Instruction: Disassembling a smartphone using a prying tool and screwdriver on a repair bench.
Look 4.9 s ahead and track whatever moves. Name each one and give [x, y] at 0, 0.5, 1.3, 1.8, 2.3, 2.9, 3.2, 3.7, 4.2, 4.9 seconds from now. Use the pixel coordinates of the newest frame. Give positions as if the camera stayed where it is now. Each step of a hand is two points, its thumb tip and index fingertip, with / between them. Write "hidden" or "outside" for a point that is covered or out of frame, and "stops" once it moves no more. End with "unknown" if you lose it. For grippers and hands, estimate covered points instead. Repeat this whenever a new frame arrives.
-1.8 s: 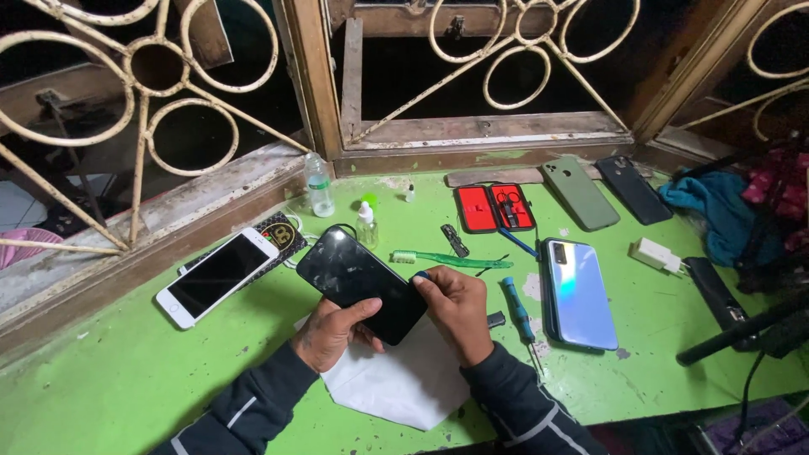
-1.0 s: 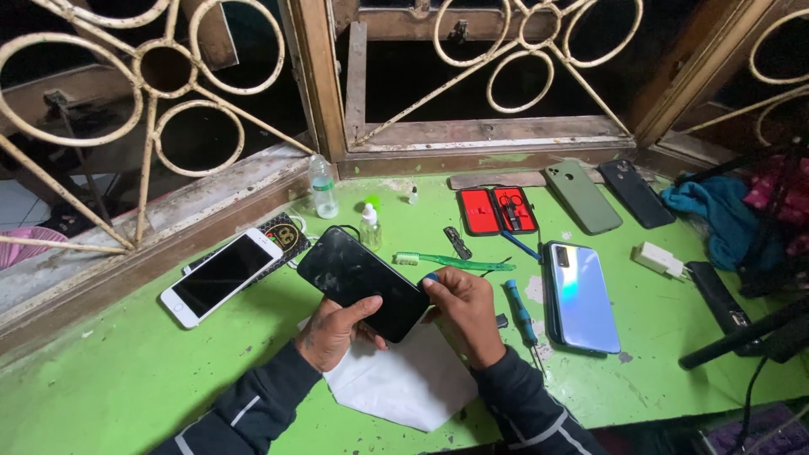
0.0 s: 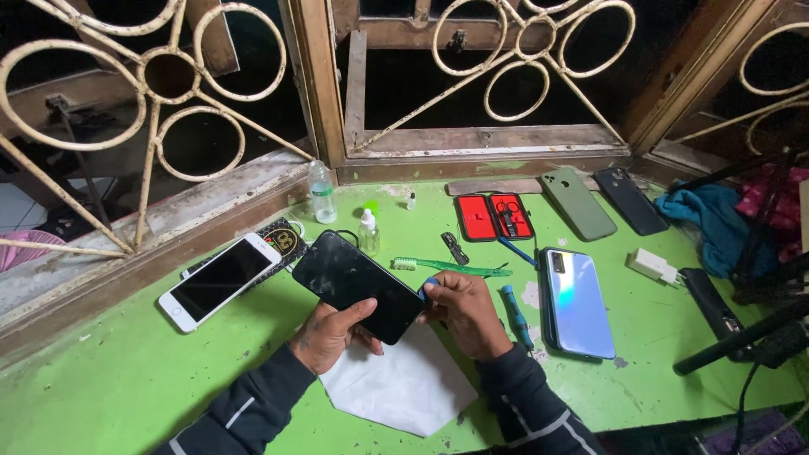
left hand: [372, 313]/[376, 301] [377, 304]/[380, 334] [381, 308]/[375, 345] [377, 303]/[375, 337] [375, 302]/[382, 333] [377, 307]/[370, 344] [376, 306]/[376, 339] [369, 310]/[369, 341] stops
right hand: [425, 287]/[426, 294] [416, 293]/[420, 307] [413, 284]/[422, 302] [415, 286]/[423, 309] [416, 286]/[417, 303] [412, 291]/[423, 314] [411, 288]/[412, 309] [413, 289]/[409, 302] [412, 289]/[415, 308] [414, 287]/[414, 300]

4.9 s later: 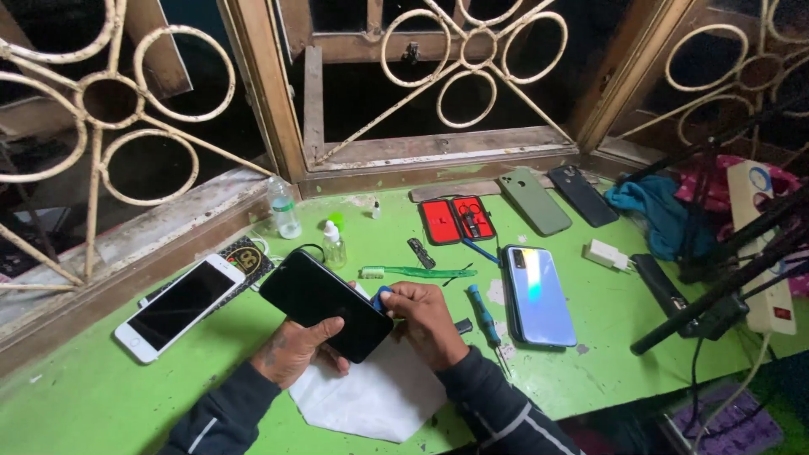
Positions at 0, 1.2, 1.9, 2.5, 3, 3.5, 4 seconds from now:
blue prying pick: [380, 297] [375, 298] [373, 299] [351, 314] stops
left hand: [343, 321]/[345, 356] [322, 295]/[289, 326] [319, 290]/[314, 291] [332, 295]/[287, 291] stops
right hand: [382, 294]/[383, 307] [377, 299]/[376, 305] [373, 297]/[374, 317] [354, 317]/[353, 321] [351, 323]/[355, 334] [352, 321]/[371, 344] [347, 323]/[363, 341]

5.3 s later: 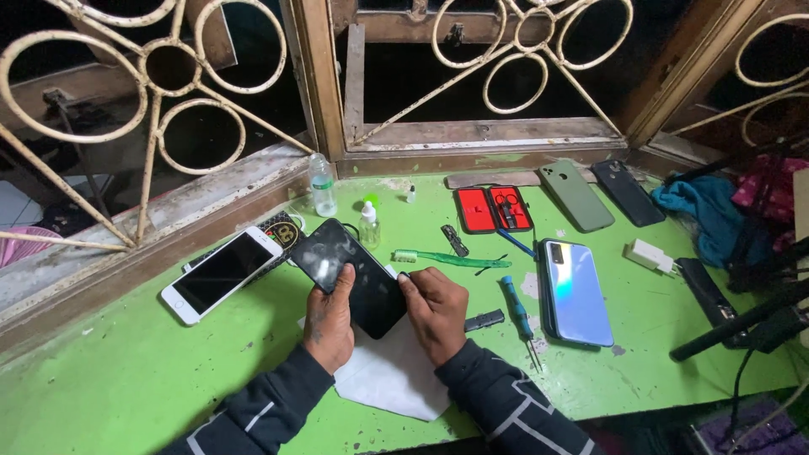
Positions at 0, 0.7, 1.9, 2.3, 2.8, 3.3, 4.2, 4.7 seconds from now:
black smartphone body: [350, 278] [349, 276] [350, 285] [349, 286] [354, 295] [367, 308] [378, 320] [380, 317]
blue prying pick: hidden hidden [378, 295] [371, 296] [398, 297] [401, 304] hidden hidden
left hand: [353, 266]/[351, 261] [348, 267]/[345, 264] [365, 280]/[339, 262] [362, 279]/[346, 263] [358, 279]/[352, 268] [372, 297]/[333, 280] [410, 306]/[340, 277] [413, 303]/[343, 274]
right hand: [403, 275]/[405, 291] [398, 282]/[391, 284] [383, 303]/[387, 307] [375, 307]/[375, 304] [398, 297]/[392, 298] [402, 303]/[398, 304] [392, 300]/[391, 309] [393, 301]/[403, 313]

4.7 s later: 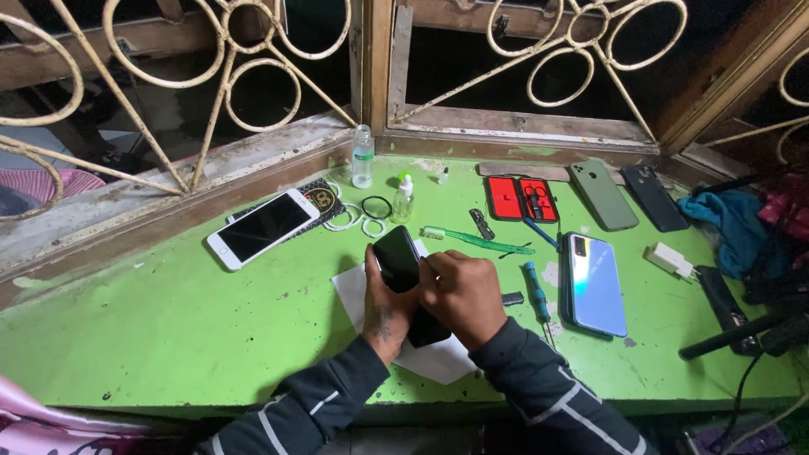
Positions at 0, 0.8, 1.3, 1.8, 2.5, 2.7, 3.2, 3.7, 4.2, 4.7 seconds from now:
black smartphone body: [408, 283] [404, 288] [396, 305] [409, 313] [408, 285] stops
purple phone back cover with black inside: hidden hidden [396, 305] [410, 313] [409, 284] stops
blue prying pick: hidden hidden [437, 252] [434, 263] [447, 257] [444, 262] [440, 275] [448, 277] [450, 275] hidden
left hand: [442, 273]/[375, 241] [413, 268]/[388, 243] [366, 292]/[415, 263] [391, 290]/[443, 280] [408, 280]/[396, 257] [419, 306]/[393, 253] [409, 307]/[397, 257] stops
right hand: [424, 268]/[431, 280] [425, 241]/[421, 250] [443, 239]/[439, 257] [434, 253]/[444, 273] [446, 246]/[444, 255] [446, 253]/[441, 265] [445, 271]/[443, 288] [451, 269]/[450, 286] [457, 266]/[454, 284] [463, 263]/[458, 279]

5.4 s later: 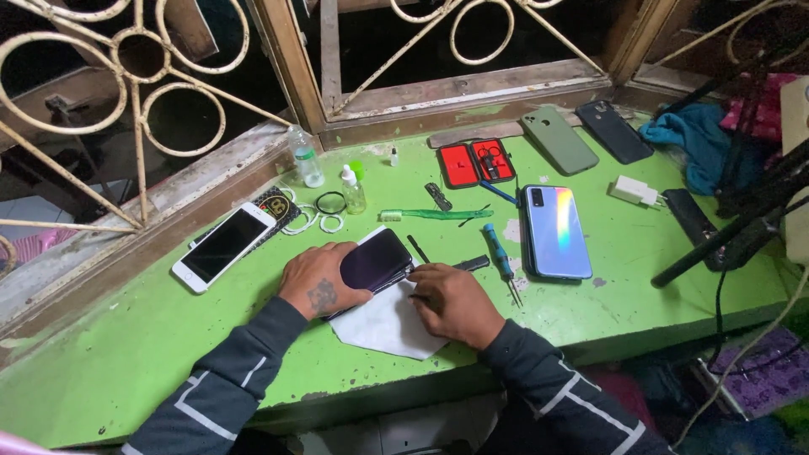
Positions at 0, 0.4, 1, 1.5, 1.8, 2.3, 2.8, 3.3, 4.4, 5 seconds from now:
purple phone back cover with black inside: [364, 265] [366, 263] [363, 263] [365, 269] [365, 267] [358, 260] [350, 240] [303, 250] [201, 289] [225, 303]
blue prying pick: hidden hidden hidden hidden hidden hidden hidden hidden [491, 252] [485, 298]
blue-handled screwdriver: [499, 258] [499, 258] [499, 258] [499, 258] [499, 258] [499, 258] [499, 258] [499, 258] [478, 245] [484, 260]
left hand: [367, 293]/[353, 247] [367, 292]/[352, 246] [364, 293]/[352, 245] [366, 295]/[356, 245] [366, 294]/[356, 243] [361, 287]/[349, 234] [353, 256]/[355, 227] [291, 229]/[332, 247] [209, 290]/[206, 273] [222, 300]/[216, 275]
right hand: [413, 302]/[413, 297] [418, 298]/[420, 293] [418, 300]/[419, 296] [418, 299]/[421, 294] [418, 298]/[420, 294] [420, 296]/[420, 290] [420, 292]/[420, 288] [424, 287]/[424, 285] [496, 237]/[493, 248] [487, 282]/[484, 299]

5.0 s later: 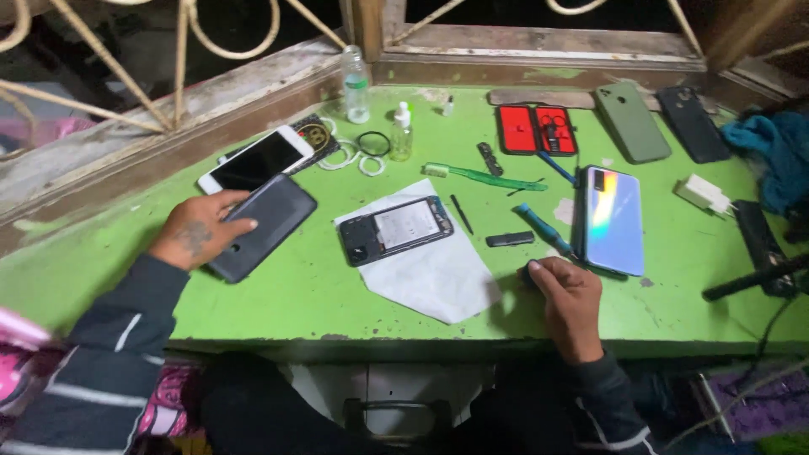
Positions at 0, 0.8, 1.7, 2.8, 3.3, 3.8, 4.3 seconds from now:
purple phone back cover with black inside: [259, 227] [279, 226] stops
blue prying pick: [527, 274] [516, 275] [434, 272] [438, 261] stops
blue-handled screwdriver: [550, 234] [550, 234] [550, 234] [550, 234] [550, 234] [534, 219] [539, 222]
left hand: [253, 224]/[248, 197] [251, 193]/[263, 178] [376, 259]/[370, 245] [374, 256]/[372, 248] [377, 258]/[373, 246] [377, 260]/[374, 249] [427, 208]/[429, 196]
right hand: [534, 258]/[527, 275] [527, 260]/[520, 263] [441, 265]/[438, 263] [449, 259]/[447, 245] [483, 218]/[473, 212] [546, 218]/[542, 211] [539, 219]/[535, 217]

